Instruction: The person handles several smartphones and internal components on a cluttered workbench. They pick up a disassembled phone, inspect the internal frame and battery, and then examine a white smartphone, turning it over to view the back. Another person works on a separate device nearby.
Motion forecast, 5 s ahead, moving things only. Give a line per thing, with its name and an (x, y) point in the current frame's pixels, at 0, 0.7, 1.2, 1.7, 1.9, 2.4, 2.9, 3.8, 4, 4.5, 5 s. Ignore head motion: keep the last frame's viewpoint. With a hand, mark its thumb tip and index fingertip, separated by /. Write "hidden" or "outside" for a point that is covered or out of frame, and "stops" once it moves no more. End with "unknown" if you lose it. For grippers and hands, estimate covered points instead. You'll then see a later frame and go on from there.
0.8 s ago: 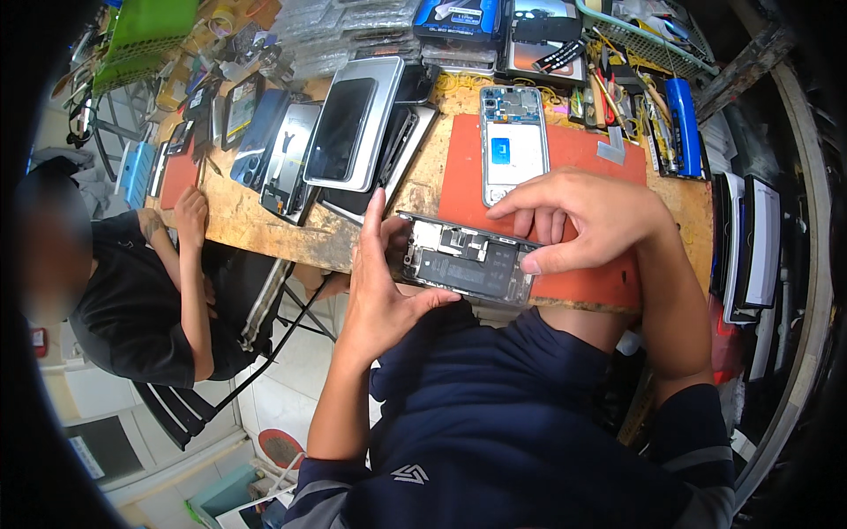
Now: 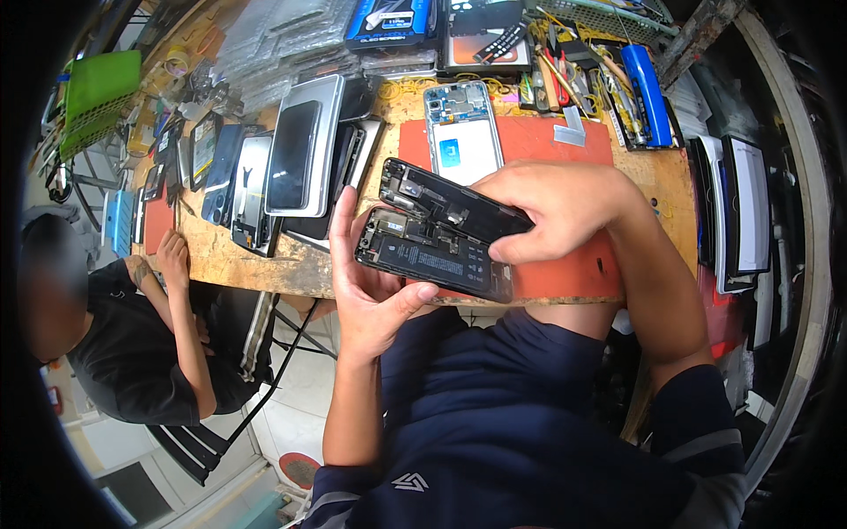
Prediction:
black smartphone with loose screen: (441, 238) (434, 244) (433, 247) (430, 247) (428, 252) (434, 247) (427, 167) (430, 83) (408, 87) (400, 96) (392, 97)
left hand: (439, 284)/(343, 188) (434, 293)/(334, 196) (431, 294)/(330, 198) (426, 293)/(334, 197) (428, 294)/(339, 193) (427, 280)/(365, 190) (419, 189)/(369, 102) (353, 53)/(377, 28) (321, 60)/(351, 35) (313, 67)/(334, 57) (295, 85)/(323, 47)
right hand: (503, 254)/(474, 231) (500, 236)/(471, 226) (501, 236)/(468, 224) (488, 247)/(466, 234) (504, 266)/(466, 236) (510, 299)/(450, 230) (461, 254)/(426, 122) (468, 156)/(464, 85) (465, 157)/(452, 96) (471, 152)/(452, 117) (452, 161)/(447, 136)

